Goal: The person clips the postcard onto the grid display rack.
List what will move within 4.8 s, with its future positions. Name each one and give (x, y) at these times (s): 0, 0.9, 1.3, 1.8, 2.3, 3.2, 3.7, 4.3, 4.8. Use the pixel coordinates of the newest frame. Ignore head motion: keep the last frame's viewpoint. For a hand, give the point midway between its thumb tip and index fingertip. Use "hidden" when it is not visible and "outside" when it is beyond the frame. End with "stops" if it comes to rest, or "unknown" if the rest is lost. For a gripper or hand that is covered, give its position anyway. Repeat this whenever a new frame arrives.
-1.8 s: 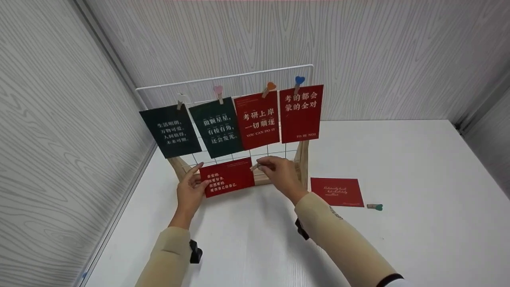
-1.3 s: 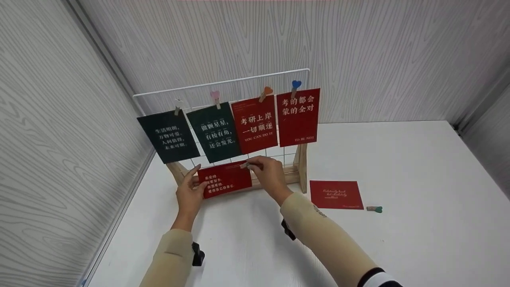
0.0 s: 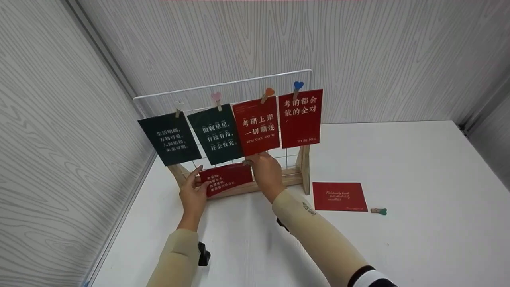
left hand: (202, 169) (201, 169) (202, 169) (201, 175) (213, 184) (263, 195) (289, 199) (314, 198) (325, 198)
right hand: (243, 156) (243, 159) (241, 158) (246, 164) (256, 175) (284, 195) (308, 201) (336, 199) (354, 197)

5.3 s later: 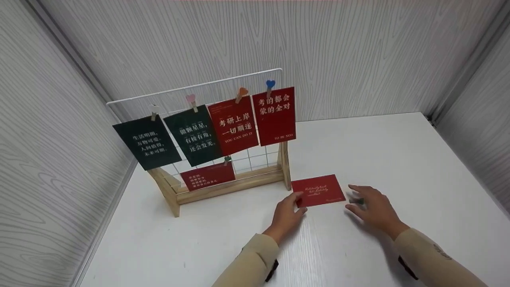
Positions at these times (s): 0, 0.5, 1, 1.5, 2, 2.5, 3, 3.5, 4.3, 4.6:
red postcard with cursive script: (318, 191) (319, 203) (319, 206) (319, 210) (317, 211) (308, 209) (292, 210) (275, 205) (261, 191) (259, 182)
green heart clothespin: (357, 200) (358, 200) (358, 202) (357, 203) (346, 200) (332, 198) (316, 199) (296, 199) (282, 187) (277, 179)
left hand: (301, 196) (297, 203) (295, 203) (293, 203) (292, 203) (282, 202) (267, 201) (250, 197) (236, 183) (234, 176)
right hand: (344, 192) (350, 196) (351, 199) (349, 200) (339, 197) (326, 195) (310, 196) (292, 192) (279, 183) (275, 175)

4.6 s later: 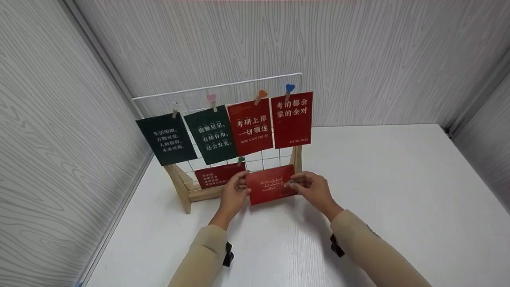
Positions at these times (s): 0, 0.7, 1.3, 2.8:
red postcard with cursive script: (272, 184) (270, 175) (268, 174) (264, 172)
green heart clothespin: (290, 183) (278, 164) (271, 157) (265, 159)
left hand: (247, 177) (247, 166) stops
right hand: (287, 179) (276, 158) (269, 152) (263, 152)

